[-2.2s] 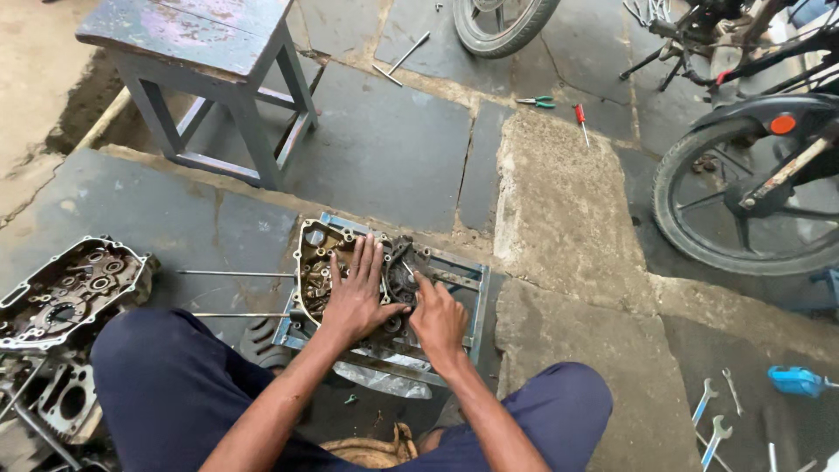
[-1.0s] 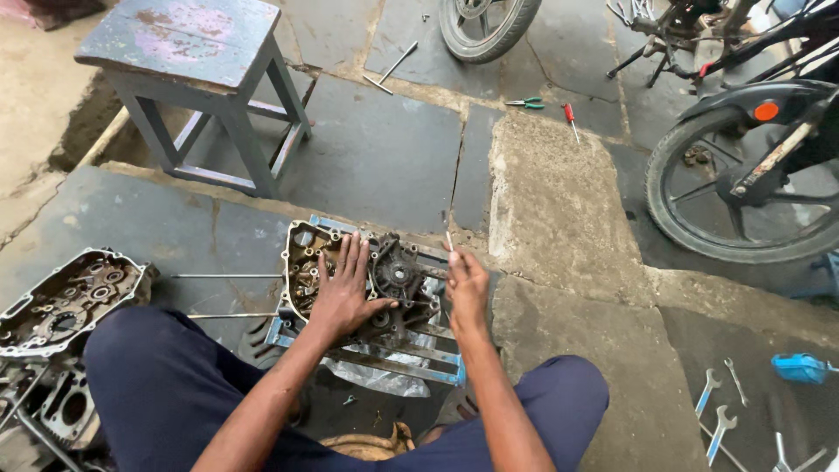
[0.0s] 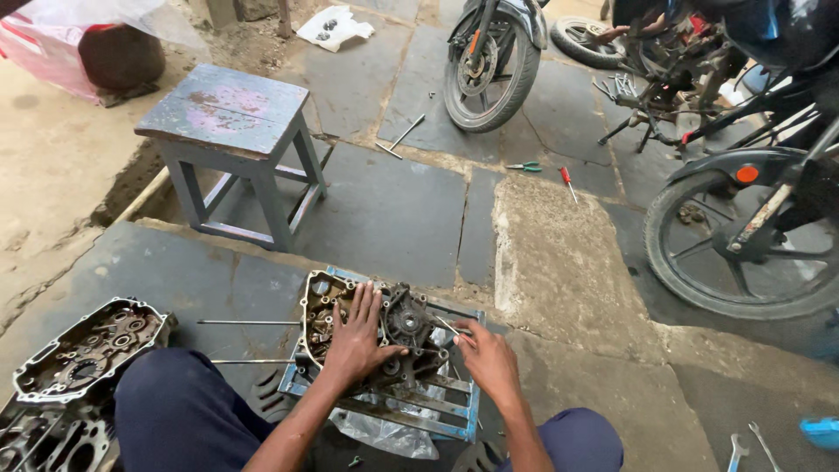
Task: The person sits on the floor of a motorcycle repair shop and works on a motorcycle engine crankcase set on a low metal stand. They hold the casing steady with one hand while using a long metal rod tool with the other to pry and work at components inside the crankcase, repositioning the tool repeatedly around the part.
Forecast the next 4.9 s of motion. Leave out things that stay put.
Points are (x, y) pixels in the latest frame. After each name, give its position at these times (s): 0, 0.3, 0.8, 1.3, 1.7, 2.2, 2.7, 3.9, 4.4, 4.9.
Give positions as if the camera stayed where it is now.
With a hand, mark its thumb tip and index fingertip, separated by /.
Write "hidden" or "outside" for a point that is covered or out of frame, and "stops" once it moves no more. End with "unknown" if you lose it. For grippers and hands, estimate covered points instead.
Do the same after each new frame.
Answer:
thin metal rod tool: (450, 326) (450, 328) (433, 371) (422, 357) (414, 350) (424, 353) (423, 347) (430, 330) (429, 340) (429, 344)
left hand: (407, 350)/(376, 288) (410, 348)/(377, 283) (410, 340)/(384, 275) (385, 348)/(372, 346) (385, 348)/(374, 346) (386, 341)/(377, 340) (384, 337)/(378, 340) (382, 350)/(377, 353) (381, 361)/(376, 360) (380, 360)/(375, 359)
right hand: (456, 338)/(458, 323) (458, 338)/(460, 328) (448, 388)/(444, 371) (437, 377)/(431, 360) (427, 367)/(419, 351) (436, 373)/(433, 354) (434, 363)/(432, 348) (445, 333)/(437, 325) (444, 333)/(436, 329) (442, 341)/(433, 339)

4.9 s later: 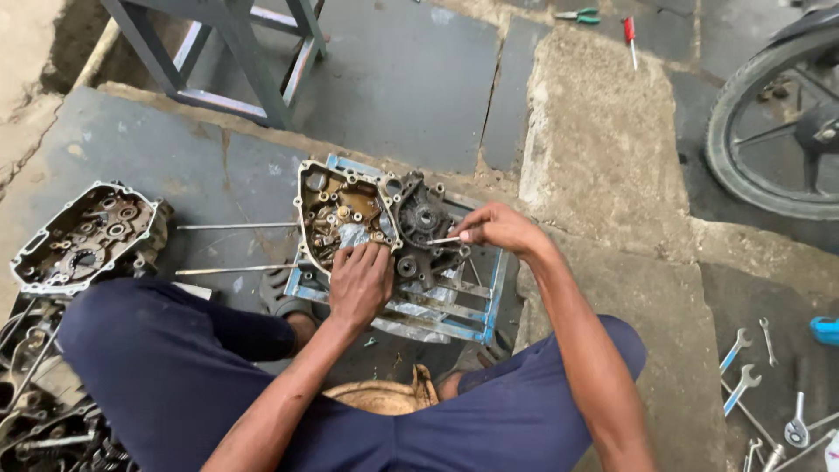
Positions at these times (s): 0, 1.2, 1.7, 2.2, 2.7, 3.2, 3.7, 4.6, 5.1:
thin metal rod tool: (446, 240) (489, 228) (472, 223) (489, 231) (479, 225) (482, 225) (485, 229) (519, 232) (504, 233)
right hand: (460, 237)/(449, 234) (504, 239)/(500, 233) (484, 238)/(478, 225) (499, 237)/(491, 222) (495, 234)/(485, 227) (500, 231)/(491, 224) (500, 237)/(490, 231) (520, 240)/(519, 231) (510, 242)/(510, 233)

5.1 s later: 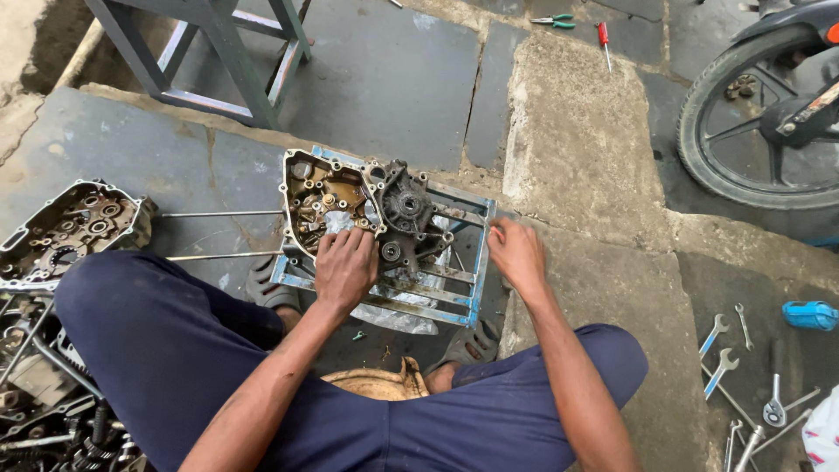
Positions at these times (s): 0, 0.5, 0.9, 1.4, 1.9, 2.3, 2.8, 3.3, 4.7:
thin metal rod tool: (486, 223) (475, 224) (455, 217) (462, 214) (477, 212) (487, 209) (480, 209) (468, 210) (472, 197)
right hand: (493, 231)/(492, 223) (481, 232)/(480, 223) (470, 225)/(465, 218) (473, 219)/(471, 212) (491, 222)/(485, 210) (496, 219)/(495, 210) (490, 215)/(487, 209) (478, 205)/(476, 201) (483, 205)/(480, 197)

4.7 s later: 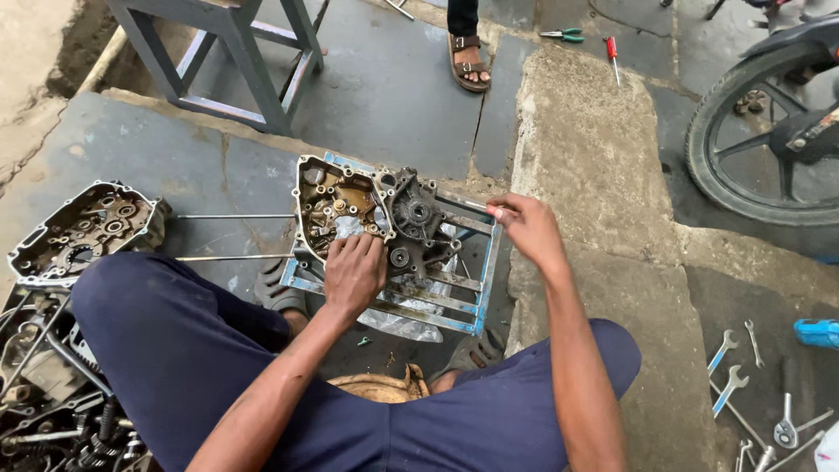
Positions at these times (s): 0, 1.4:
thin metal rod tool: (480, 206) (431, 209)
right hand: (491, 214)/(488, 207) (440, 217)/(436, 203)

